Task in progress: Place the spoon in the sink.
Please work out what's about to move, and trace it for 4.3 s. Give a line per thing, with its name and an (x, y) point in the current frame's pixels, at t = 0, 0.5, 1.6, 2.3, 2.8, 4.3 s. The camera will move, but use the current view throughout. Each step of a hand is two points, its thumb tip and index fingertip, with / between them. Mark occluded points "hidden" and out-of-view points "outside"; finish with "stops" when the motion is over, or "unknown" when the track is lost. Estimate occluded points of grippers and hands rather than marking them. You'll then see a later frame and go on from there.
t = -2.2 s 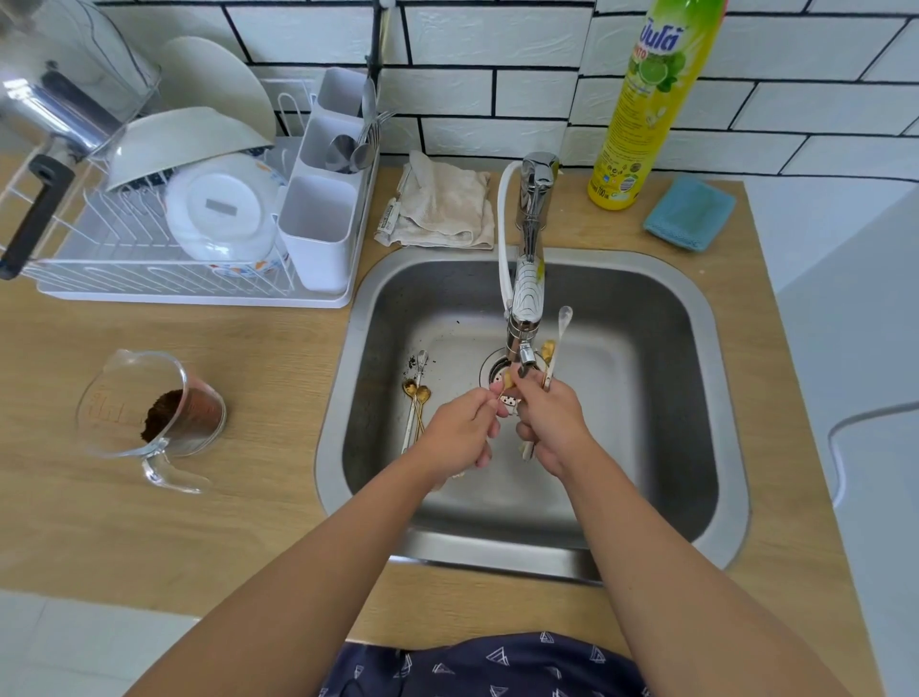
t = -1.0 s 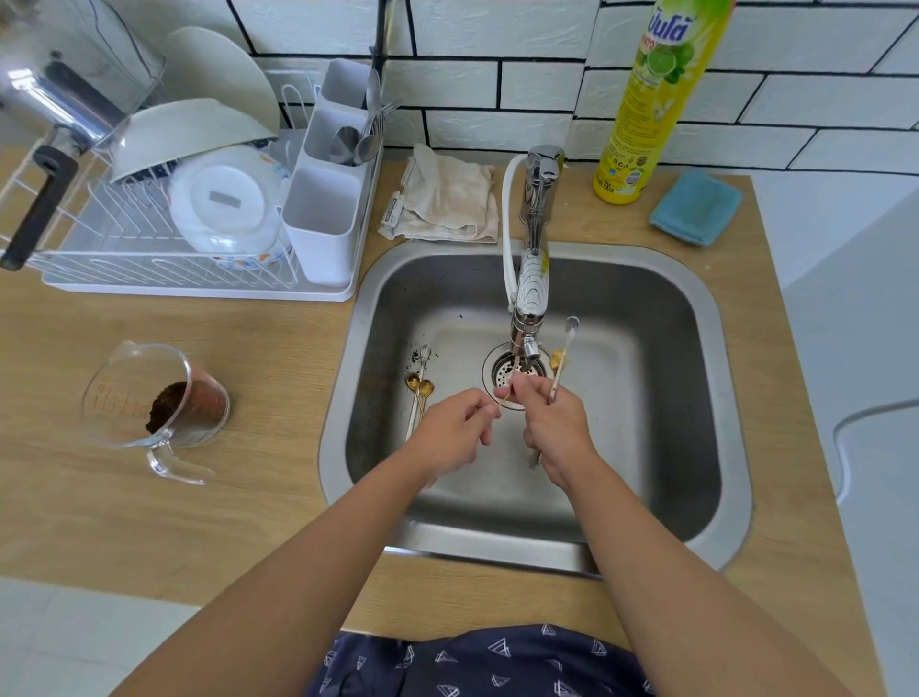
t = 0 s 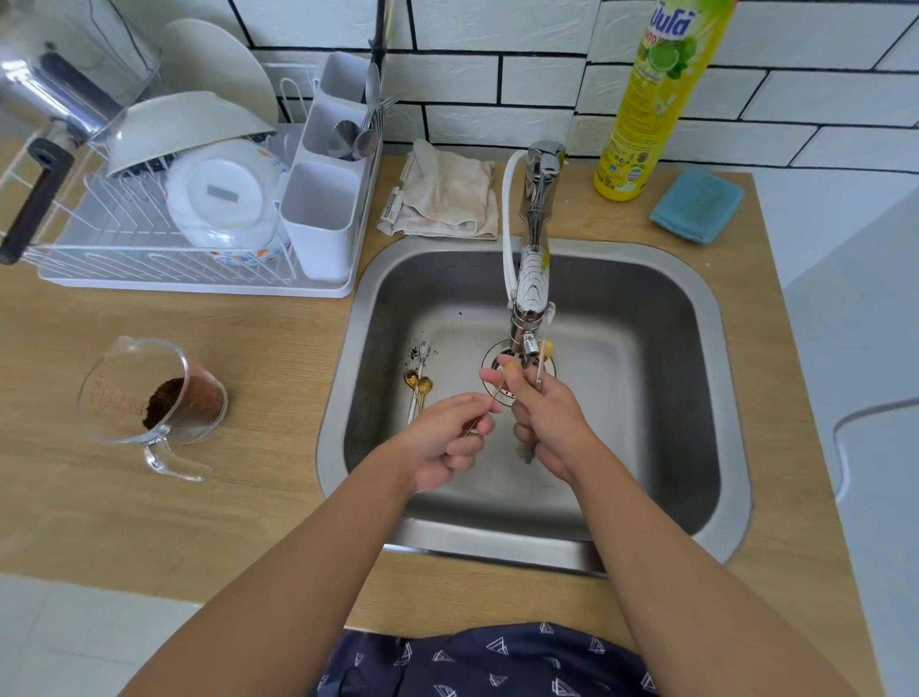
bunch of gold and silver spoons: (538, 382) (540, 382) (642, 380) (630, 383) (649, 383) (573, 377)
gold spoon with flower end: (481, 412) (480, 409) (569, 367) (554, 383) (575, 373) (508, 383)
left hand: (490, 403)/(499, 413) (484, 399)/(489, 416) (525, 368)/(533, 369) (512, 371)/(517, 389) (534, 369)/(545, 381) (476, 404)/(488, 416)
right hand: (508, 368)/(495, 367) (498, 373)/(492, 364) (598, 356)/(596, 360) (579, 365)/(587, 364) (608, 348)/(608, 370) (536, 357)/(532, 366)

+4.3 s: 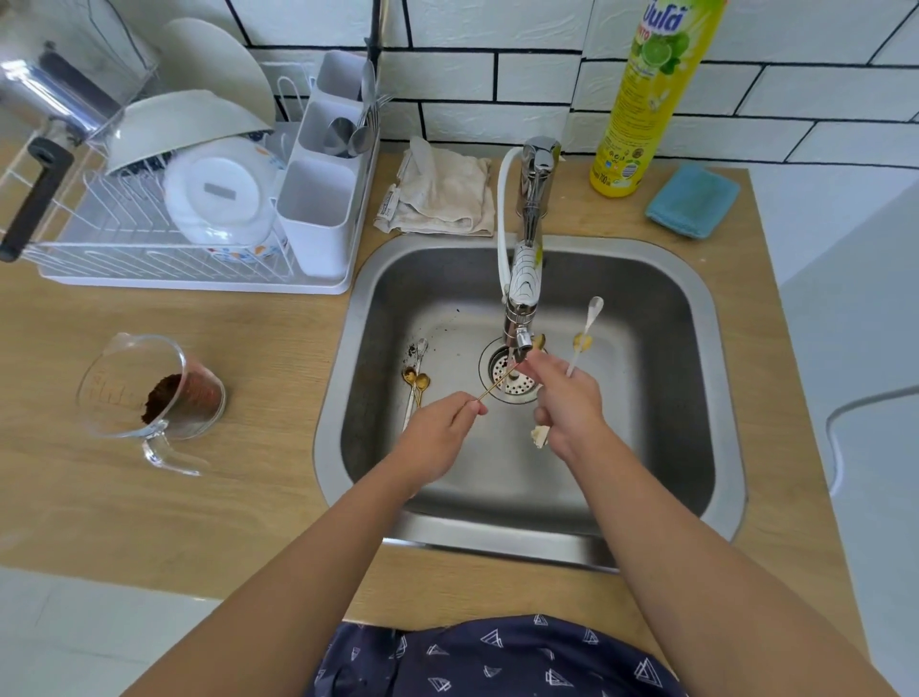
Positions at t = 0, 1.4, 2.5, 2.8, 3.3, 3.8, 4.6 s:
bunch of gold and silver spoons: (569, 372) (551, 378) (558, 370) (638, 357) (583, 363) (602, 366) (588, 377)
gold spoon with flower end: (504, 378) (484, 410) (499, 397) (571, 353) (555, 377) hidden hidden
left hand: (472, 400)/(484, 411) (467, 432)/(468, 441) (474, 407)/(483, 417) (522, 348)/(533, 345) (494, 384)/(503, 391) (533, 380)/(512, 403) (413, 410)/(415, 406)
right hand: (531, 353)/(528, 362) (504, 370)/(511, 371) (516, 363)/(515, 347) (596, 344)/(598, 328) (550, 343)/(537, 347) (586, 345)/(569, 357) (564, 353)/(546, 355)

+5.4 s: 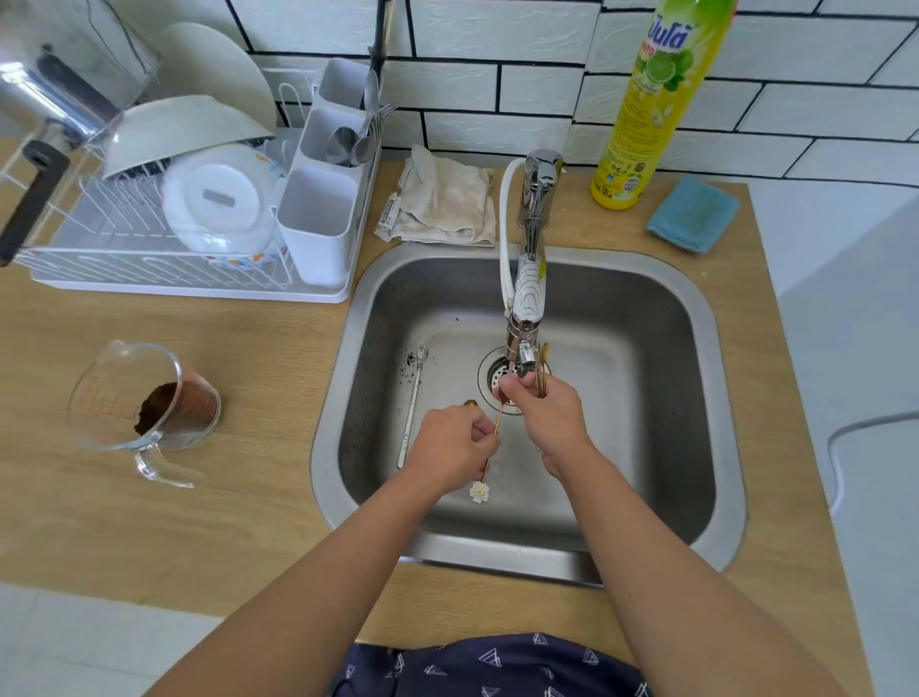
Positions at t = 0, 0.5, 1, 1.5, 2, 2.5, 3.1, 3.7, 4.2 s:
bunch of gold and silver spoons: (541, 391) (531, 395) (531, 393) (529, 392) (540, 393) (538, 390) (534, 389) (625, 373) (626, 394)
gold spoon with flower end: (495, 428) (490, 425) (488, 424) (484, 421) (487, 432) (474, 421) (479, 415) (562, 371) (559, 385)
gold spoon with flower end: (475, 447) (469, 448) (469, 446) (469, 444) (470, 450) (453, 450) (450, 460) (442, 453) (437, 447)
left hand: (495, 434)/(494, 438) (492, 425)/(491, 429) (490, 428)/(490, 436) (482, 424)/(492, 430) (492, 440)/(503, 444) (474, 414)/(494, 422) (482, 411)/(498, 421) (523, 377)/(524, 376) (514, 385)/(527, 387)
right hand: (501, 382)/(503, 387) (495, 387)/(493, 380) (511, 374)/(493, 385) (496, 383)/(489, 378) (507, 374)/(506, 388) (512, 369)/(495, 381) (511, 364)/(494, 377) (606, 345)/(594, 354) (602, 371)/(595, 377)

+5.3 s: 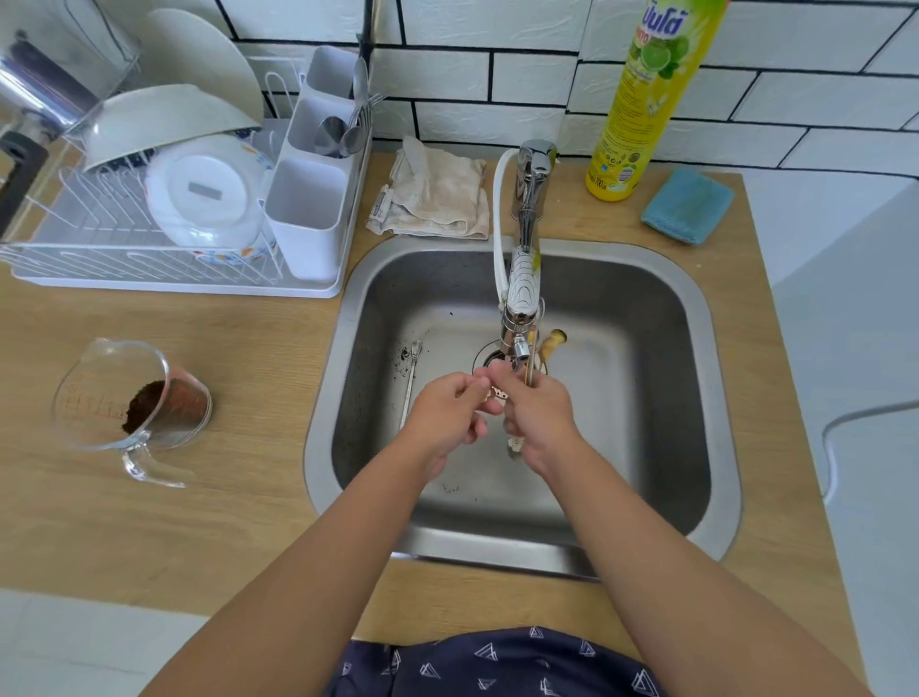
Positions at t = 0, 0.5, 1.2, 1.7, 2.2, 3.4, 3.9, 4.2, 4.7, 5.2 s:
bunch of gold and silver spoons: (528, 382) (534, 389) (530, 397) (536, 387) (521, 388) (631, 392) (519, 400) (547, 396) (586, 397) (572, 409)
gold spoon with flower end: (511, 375) (492, 388) (498, 385) (483, 403) (475, 404) (559, 379) (452, 404) (538, 401) hidden hidden
gold spoon with flower end: hidden hidden hidden (441, 434) (438, 429) hidden (436, 432) (442, 438) (449, 430) (471, 419)
left hand: (484, 382)/(494, 396) (466, 400)/(473, 413) (475, 393)/(469, 415) (447, 426)/(456, 446) (432, 425)/(433, 441) (514, 375)/(519, 376) (424, 418)/(429, 433) (475, 426)/(481, 424) (490, 423)/(466, 416) (473, 406)/(473, 410)
right hand: (490, 370)/(484, 378) (501, 376)/(489, 383) (490, 384)/(492, 385) (501, 373)/(506, 376) (504, 364)/(486, 370) (605, 364)/(599, 365) (498, 374)/(482, 382) (532, 362)/(510, 366) (589, 363)/(570, 375) (549, 374)/(545, 380)

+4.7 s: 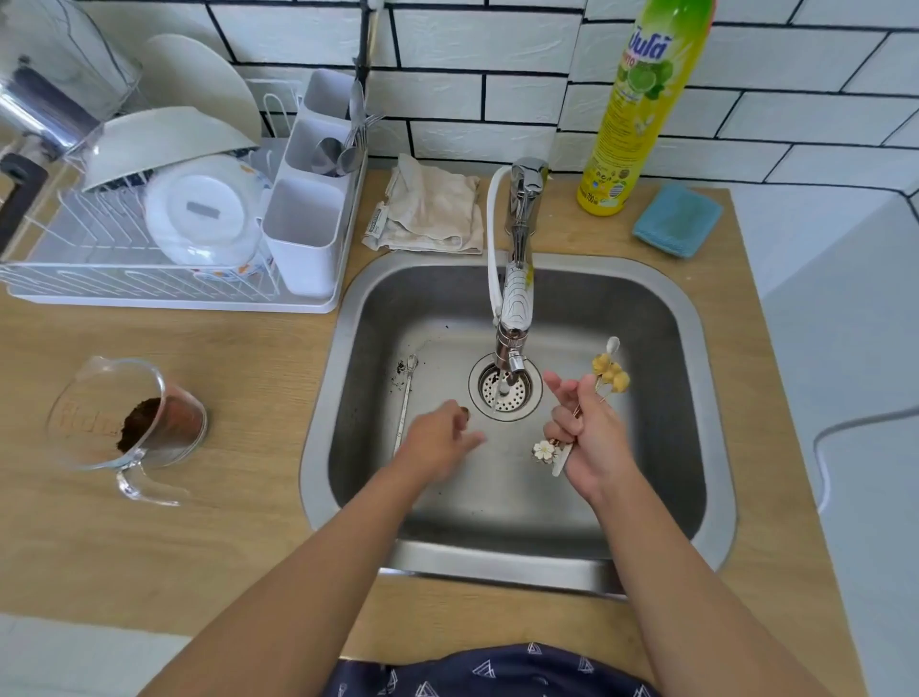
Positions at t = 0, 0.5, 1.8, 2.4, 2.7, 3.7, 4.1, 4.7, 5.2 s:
bunch of gold and silver spoons: (580, 408) (567, 421) (523, 414) (522, 413) (551, 405) (611, 431) (622, 420) (558, 417) (517, 413)
gold spoon with flower end: (445, 443) (466, 432) (474, 449) (473, 436) (496, 400) (541, 401) (552, 394) (511, 413) (497, 396)
left hand: (485, 436)/(462, 429) (469, 419)/(469, 423) (481, 432)/(485, 440) (469, 425)/(488, 434) (517, 390)/(517, 408) (495, 395)/(505, 401) (504, 377)/(507, 395) (473, 403)/(476, 406) (471, 409)/(478, 415)
right hand: (582, 375)/(564, 387) (543, 386)/(539, 392) (489, 389)/(484, 397) (486, 392)/(482, 386) (522, 374)/(510, 383) (590, 389)/(585, 395) (602, 394)/(596, 384) (516, 386)/(530, 389) (475, 395)/(471, 402)

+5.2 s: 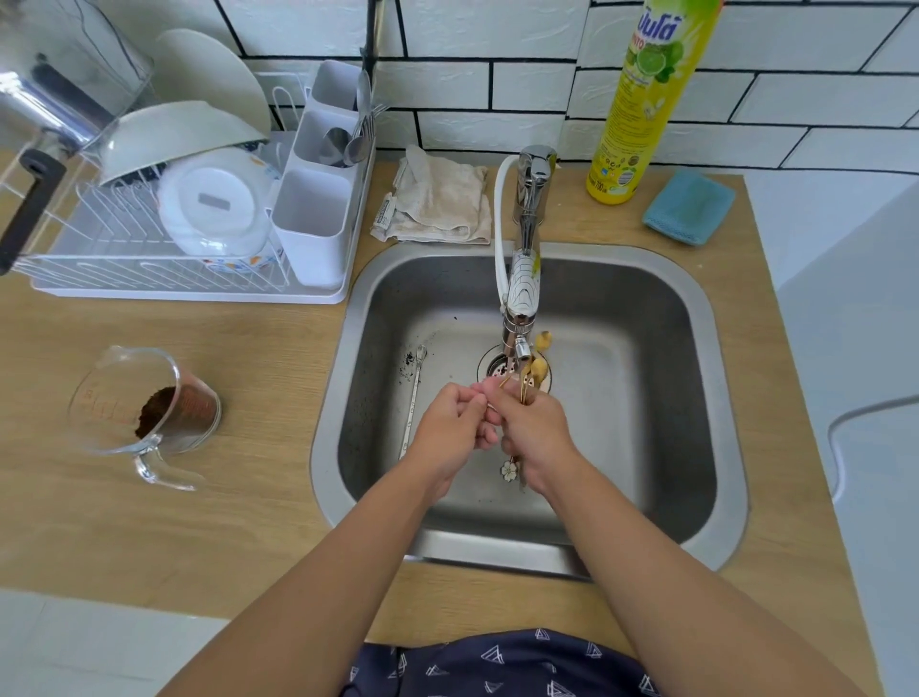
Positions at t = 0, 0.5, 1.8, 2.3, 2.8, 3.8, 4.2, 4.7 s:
bunch of gold and silver spoons: (526, 402) (559, 397) (532, 392) (535, 391) (599, 382) (585, 400) (574, 403) (536, 396)
gold spoon with flower end: (505, 385) (502, 395) (463, 401) (471, 404) (564, 359) hidden hidden hidden
long silver spoon: (411, 405) (411, 405) (411, 405) (411, 405) (411, 405) (422, 410) (454, 419) (468, 422)
left hand: (479, 398)/(486, 404) (482, 409)/(476, 406) (438, 420)/(426, 432) (437, 427)/(440, 423) (515, 375)/(509, 372) (411, 421)/(418, 404) (444, 422)/(452, 431) (466, 427)/(470, 437)
right hand: (483, 384)/(479, 391) (522, 369)/(514, 379) (500, 365)/(495, 373) (519, 358)/(499, 365) (587, 344)/(572, 352) (585, 353)/(573, 375) (557, 366)/(554, 376) (500, 370)/(494, 376)

